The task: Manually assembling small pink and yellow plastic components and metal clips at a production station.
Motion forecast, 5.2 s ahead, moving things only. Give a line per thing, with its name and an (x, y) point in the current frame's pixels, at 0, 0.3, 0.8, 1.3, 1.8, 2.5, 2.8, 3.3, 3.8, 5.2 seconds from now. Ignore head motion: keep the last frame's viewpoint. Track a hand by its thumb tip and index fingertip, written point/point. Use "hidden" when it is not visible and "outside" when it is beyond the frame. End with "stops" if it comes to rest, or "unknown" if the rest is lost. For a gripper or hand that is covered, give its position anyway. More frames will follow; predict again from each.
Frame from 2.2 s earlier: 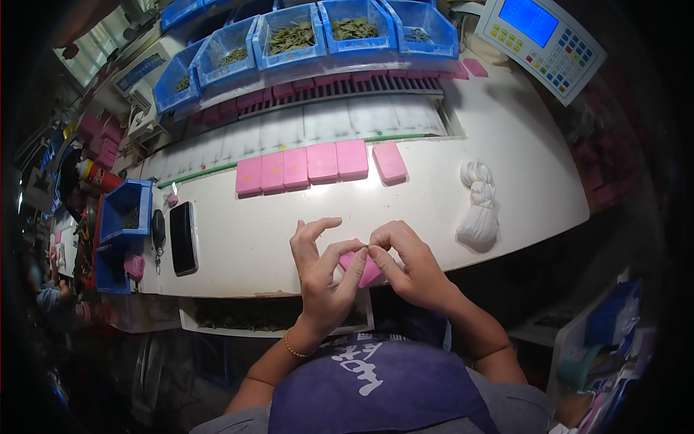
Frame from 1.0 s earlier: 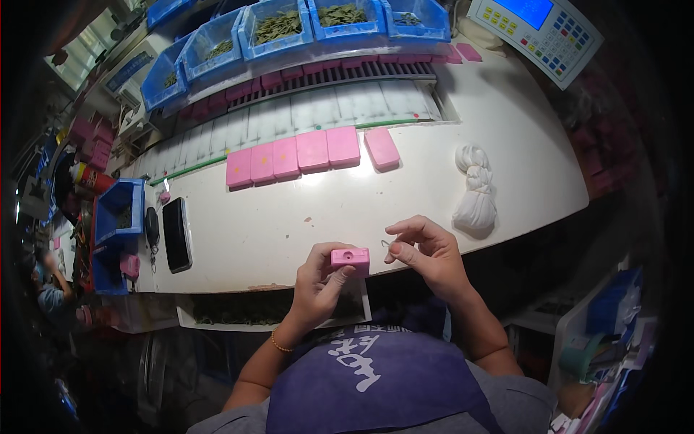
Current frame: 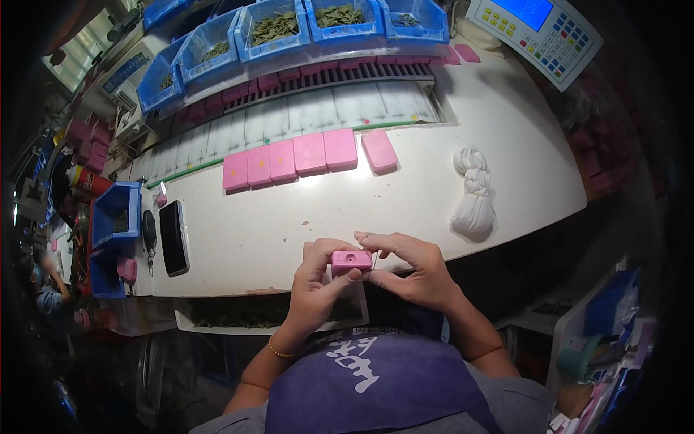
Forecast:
pink rubber mold block: (351, 261) (355, 264) (345, 260) (340, 255) (326, 246) (319, 245) (260, 218) (217, 126) (194, 132) (194, 132)
small metal clip: (373, 260) (362, 261) (346, 252) (349, 249) hidden hidden hidden hidden hidden hidden
pink rubber mold block: (380, 152) (380, 152) (380, 152) (380, 152) (380, 152) (380, 152) (380, 152) (380, 152) (378, 151) (353, 249)
left hand: (358, 270)/(353, 252) (363, 277)/(359, 251) (347, 268)/(343, 244) (350, 265)/(343, 243) (318, 239)/(310, 221) (315, 261)/(294, 243) (273, 228)/(251, 219) (228, 132)/(207, 134) (326, 219)/(325, 207) (375, 253)/(351, 225)
right hand: (372, 274)/(366, 242) (370, 280)/(360, 244) (365, 274)/(355, 260) (373, 256)/(371, 240) (548, 106)/(564, 99) (569, 59)/(589, 67) (496, 158)/(510, 131) (491, 197)/(490, 184) (376, 175)/(387, 144) (400, 201)/(400, 195)

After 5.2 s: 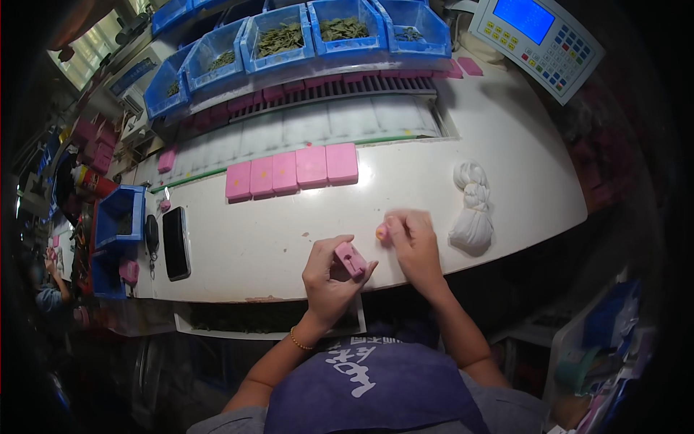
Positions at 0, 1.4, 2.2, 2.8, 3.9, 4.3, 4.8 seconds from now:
pink rubber mold block: (350, 260) (377, 248) (343, 253) (344, 257) (337, 253) (343, 247) (365, 262)
small pink and yellow mold insert: (383, 231) (383, 196) stops
dark ring with stem: hidden hidden (340, 240) (380, 236) (397, 222) stops
knotted white cloth pouch: (472, 209) (472, 209) (472, 209) (472, 209) (374, 246) (446, 218) (470, 212)
left hand: (372, 265)/(349, 237) (388, 281)/(378, 252) (321, 225)/(350, 236) (322, 224)/(354, 243) (312, 221)/(347, 236) (316, 222)/(343, 226) (343, 244)/(372, 250)
right hand: (398, 214)/(398, 209) (399, 216)/(371, 224) (347, 275)/(353, 251) (384, 251)/(390, 242) (401, 284)/(380, 258) (451, 250)/(447, 213) (383, 260)/(378, 232)

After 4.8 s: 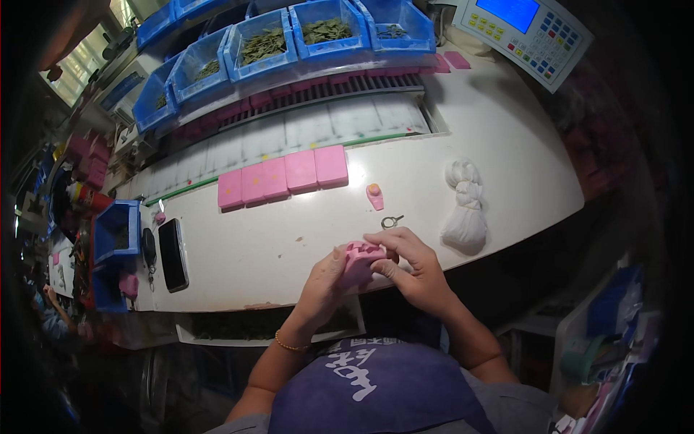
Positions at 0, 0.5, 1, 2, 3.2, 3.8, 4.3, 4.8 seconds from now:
pink rubber mold block: (360, 264) (329, 250) (317, 245) (342, 252) (350, 262) (337, 248) (345, 263) (350, 263)
small pink and yellow mold insert: (375, 196) (371, 189) (470, 171) (360, 240) hidden hidden hidden hidden
left hand: (337, 247)/(367, 252) (335, 270)/(314, 233) (333, 263)/(315, 230) (359, 264)/(341, 234) (368, 278)/(351, 246) (358, 274)/(343, 237) (344, 271)/(345, 253) (353, 272)/(353, 255)
right hand: (378, 261)/(372, 233) (372, 198)/(375, 188) (476, 166)/(473, 155) (356, 248)/(359, 233) (360, 263)/(356, 245) (363, 258)/(355, 232) (360, 270)/(360, 252) (362, 272)/(361, 252)

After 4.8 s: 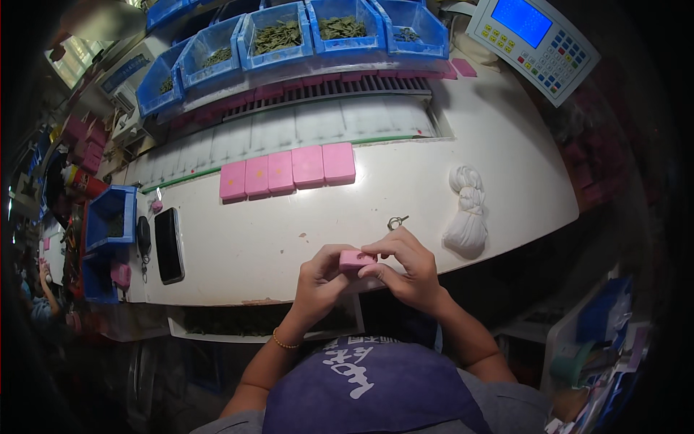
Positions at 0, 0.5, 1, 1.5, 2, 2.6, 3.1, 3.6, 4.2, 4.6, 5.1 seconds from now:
pink rubber mold block: (357, 260) (312, 260) (241, 242) (250, 241) (205, 222) (169, 182) (147, 152) (147, 152) (147, 152) (147, 152) hidden
pink rubber mold block: (338, 163) (338, 163) (338, 163) (338, 163) (338, 163) (338, 163) (338, 163) (338, 163) (346, 169) (358, 250) (315, 240)
left hand: (356, 270)/(356, 253) (321, 249)/(319, 242) (247, 252)/(233, 230) (246, 255)/(228, 233) (228, 224)/(209, 210) (204, 125)/(195, 124) (201, 113)/(199, 110) (335, 96)/(339, 79) (345, 189)/(344, 141) (362, 290)/(352, 225) (329, 254)/(304, 216)
right hand: (366, 270)/(366, 250) (361, 271)/(364, 262) (389, 262)/(390, 253) (558, 78)/(570, 82) (533, 111)/(560, 101) (425, 253)/(425, 237) (413, 259)/(409, 247) (406, 263)/(401, 248) (411, 245)/(416, 227) (355, 272)/(354, 246) (401, 228)/(402, 218)

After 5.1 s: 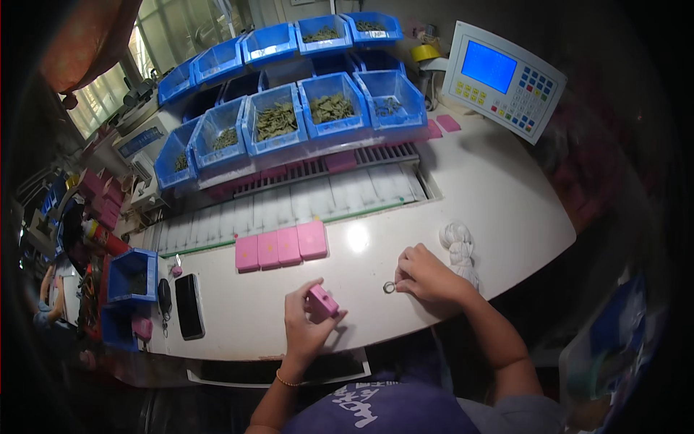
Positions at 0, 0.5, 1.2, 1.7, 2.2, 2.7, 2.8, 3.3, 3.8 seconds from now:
pink rubber mold block: (322, 303) (333, 311) (335, 296) (345, 320) (348, 324) (353, 326) stops
left hand: (336, 314)/(311, 283) (349, 323)/(329, 297) (357, 318)/(335, 280) (327, 329)/(345, 292) (361, 340)/(340, 304) (367, 340)/(353, 306) stops
right hand: (400, 286)/(400, 277) (386, 138)/(384, 139) (396, 263)/(390, 253) (362, 379)/(360, 373) (382, 350)/(377, 334) (365, 335)/(357, 302) (368, 338)/(357, 303) (365, 345)/(352, 310) (371, 342)/(360, 306)

